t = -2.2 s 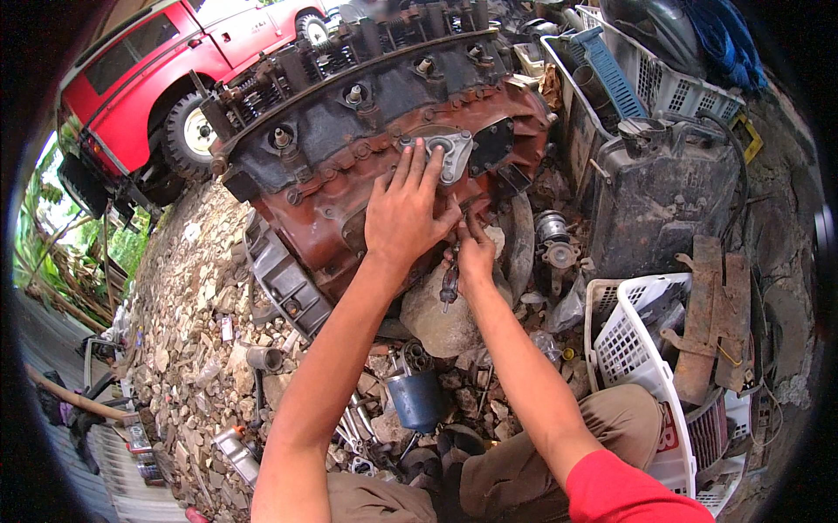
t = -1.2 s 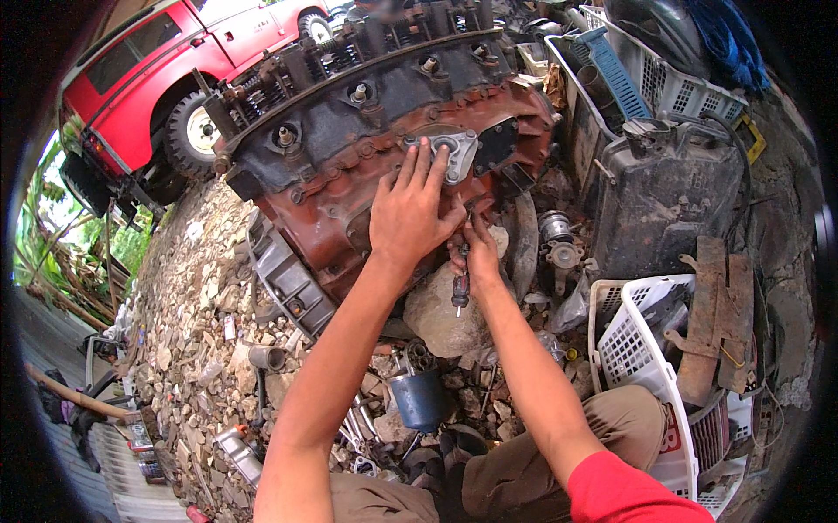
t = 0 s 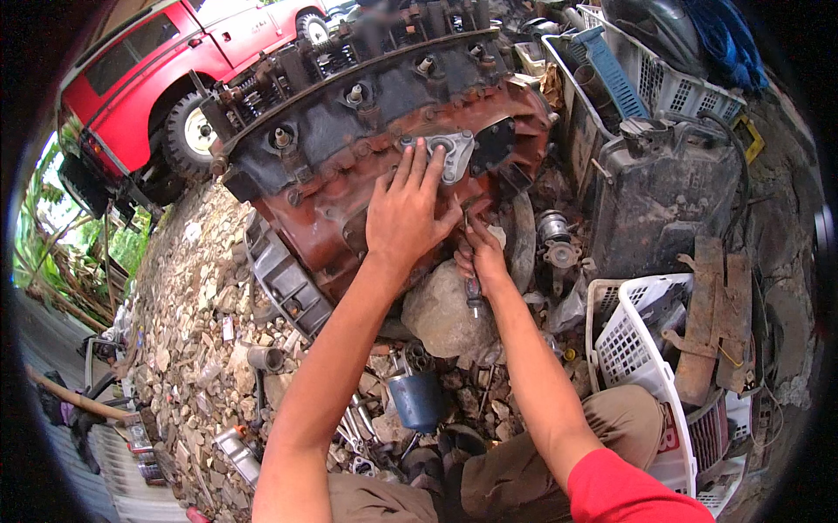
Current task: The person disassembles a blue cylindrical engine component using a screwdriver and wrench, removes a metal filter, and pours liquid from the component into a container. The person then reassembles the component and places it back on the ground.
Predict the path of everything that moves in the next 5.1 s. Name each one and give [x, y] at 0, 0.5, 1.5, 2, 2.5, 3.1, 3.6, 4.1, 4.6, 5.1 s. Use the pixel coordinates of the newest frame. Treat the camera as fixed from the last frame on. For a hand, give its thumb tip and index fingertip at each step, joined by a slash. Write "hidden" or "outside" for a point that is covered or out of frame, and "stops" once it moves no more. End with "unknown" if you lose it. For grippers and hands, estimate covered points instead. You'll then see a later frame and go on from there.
flathead screwdriver with dark handle: [471, 273] [455, 281] [434, 288] [437, 291] [463, 265] [422, 271] [429, 321] [375, 407] [394, 378] [398, 379]
left hand: [451, 198]/[440, 145] [450, 197]/[439, 146] [450, 200]/[438, 147] [448, 202]/[435, 147] [376, 242]/[371, 180] [372, 249]/[359, 193] [372, 297]/[363, 240] [344, 423]/[346, 413] [334, 426]/[324, 421] [376, 445]/[362, 446]
right hand: [468, 230]/[465, 212] [454, 236]/[457, 216] [446, 237]/[452, 220] [444, 240]/[447, 220] [469, 234]/[461, 226] [412, 255]/[418, 241] [413, 326]/[416, 317] [379, 419]/[376, 400] [398, 392]/[403, 374] [398, 402]/[396, 384]

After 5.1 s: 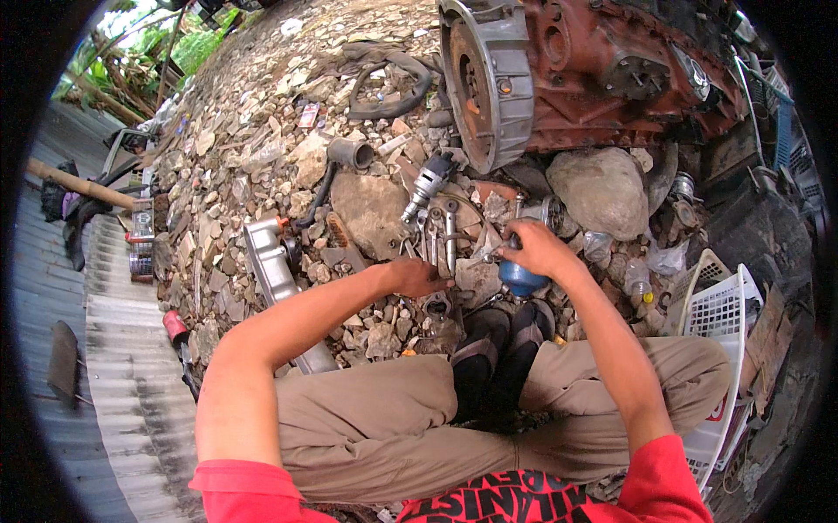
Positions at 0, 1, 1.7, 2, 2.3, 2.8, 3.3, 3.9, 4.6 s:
flathead screwdriver with dark handle: [516, 229] [536, 221] [640, 236] [629, 269] [605, 273] [606, 264] [601, 269] [589, 289] [589, 285]
round silver metal fuel pump: [437, 311] [444, 266] [538, 229] [531, 204] [526, 201] [523, 217] [522, 221] [505, 231] [508, 237]
left hand: [452, 290]/[425, 287] [442, 292]/[437, 240] [516, 268]/[559, 185] [525, 247]/[546, 154] [517, 246]/[524, 150] [514, 260]/[524, 168] [518, 262]/[525, 181] [503, 271]/[510, 191] [503, 280]/[519, 193]
right hand: [505, 252]/[509, 233] [555, 222]/[553, 235] [671, 249]/[644, 242] [652, 292]/[639, 272] [625, 296]/[616, 281] [618, 295]/[623, 271] [619, 299]/[626, 278] [608, 307]/[588, 298] [608, 303]/[594, 280]

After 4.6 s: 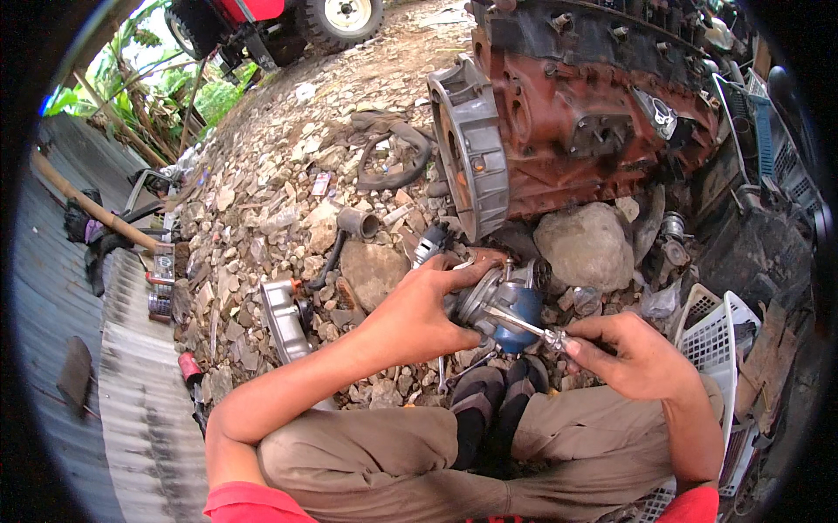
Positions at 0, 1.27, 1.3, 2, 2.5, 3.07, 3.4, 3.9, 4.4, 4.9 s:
flathead screwdriver with dark handle: [553, 339] [543, 342] [541, 341] [552, 329] [553, 342] [541, 350] [541, 353] [555, 332] stops
round silver metal fuel pump: [482, 301] [470, 305] [469, 303] [474, 282] [480, 281] [487, 290] [487, 287] [483, 275] [484, 278] [479, 283]
left hand: [473, 338]/[488, 262] [461, 338]/[483, 267] [461, 338]/[482, 266] [465, 313]/[483, 238] [466, 317]/[495, 237] [466, 321]/[504, 246] [470, 322]/[492, 247] [470, 308]/[479, 237] [474, 312]/[485, 240] [471, 319]/[480, 250]
right hand: [568, 353]/[559, 333] [554, 358]/[554, 335] [552, 359]/[553, 335] [573, 334]/[550, 341] [555, 365]/[545, 353] [549, 363]/[557, 345] [553, 366]/[548, 358] [575, 362]/[560, 314] [573, 355]/[568, 312] [586, 347]/[567, 315]

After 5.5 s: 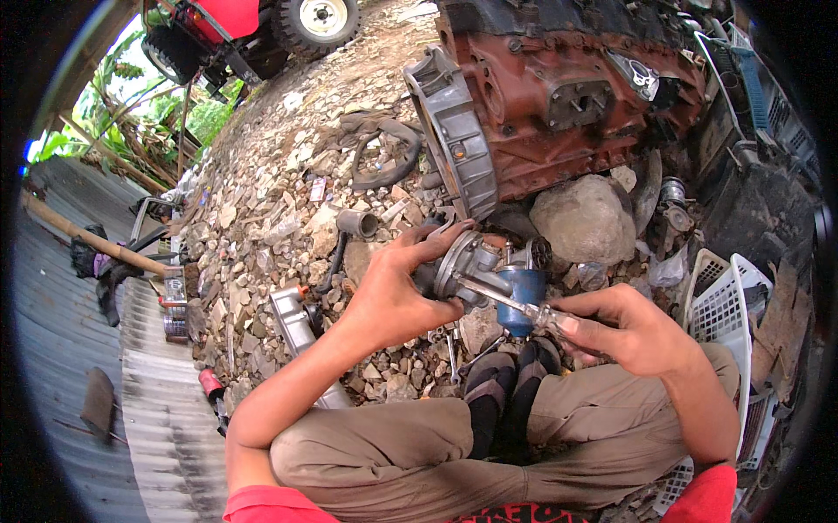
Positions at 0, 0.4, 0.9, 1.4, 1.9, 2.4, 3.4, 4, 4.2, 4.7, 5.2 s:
flathead screwdriver with dark handle: [541, 316] [550, 320] [545, 309] [544, 330] [556, 303] [549, 308] [547, 326] [536, 326] [544, 312] [567, 301] [604, 268]
round silver metal fuel pump: [465, 268] [465, 267] [461, 261] [466, 268] [471, 270] [473, 271] [467, 271] [473, 268] [480, 260] [504, 254] [481, 246]
left hand: [447, 306]/[461, 226] [451, 305]/[462, 227] [455, 295]/[458, 217] [457, 305]/[472, 224] [465, 311]/[479, 227] [468, 306]/[470, 236] [461, 309]/[475, 231] [463, 310]/[481, 226] [471, 304]/[491, 218] [500, 299]/[517, 211] [474, 284]/[471, 214]
right hand: [561, 345]/[547, 330] [577, 346]/[544, 322] [561, 329]/[545, 307] [558, 360]/[552, 349] [571, 321]/[577, 294] [562, 337]/[550, 292] [553, 345]/[553, 311] [548, 350]/[538, 316] [556, 339]/[547, 308] [575, 307]/[574, 289] [608, 245]/[580, 239]

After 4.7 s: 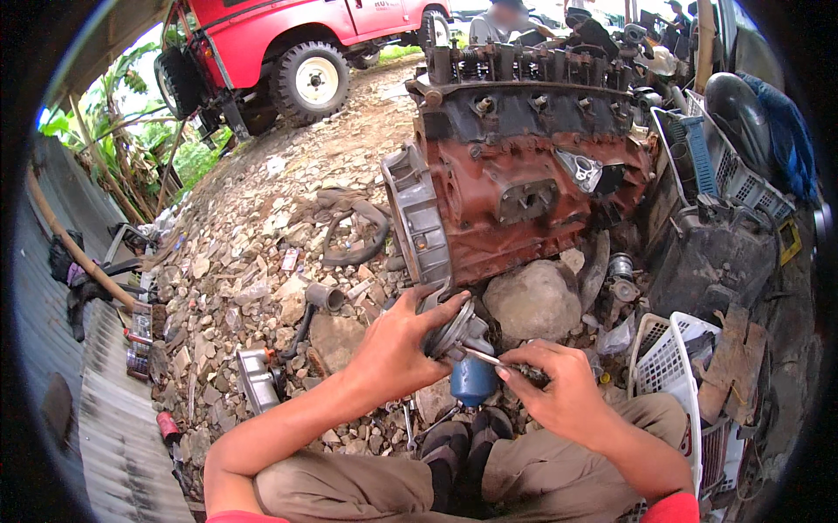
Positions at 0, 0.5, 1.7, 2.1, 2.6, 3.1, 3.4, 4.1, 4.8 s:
flathead screwdriver with dark handle: [504, 366] [538, 339] [511, 365] [506, 361] [503, 366] [503, 365] [501, 367] [486, 376] [496, 378]
round silver metal fuel pump: [452, 329] [433, 323] [441, 330] [440, 331] [438, 335] [437, 336] [435, 335] [415, 334] [424, 332]
left hand: [448, 367]/[463, 295] [426, 353]/[426, 297] [434, 362]/[435, 302] [435, 367]/[433, 306] [434, 366]/[431, 309] [431, 366]/[426, 309] [428, 364]/[426, 309] [416, 367]/[415, 308] [419, 363]/[422, 304]
right hand: [510, 371]/[510, 356] [540, 320]/[518, 317] [538, 361]/[518, 381] [521, 372]/[514, 362] [520, 375]/[514, 364] [520, 376]/[514, 365] [517, 377]/[513, 366] [510, 395]/[497, 354] [510, 387]/[502, 381]

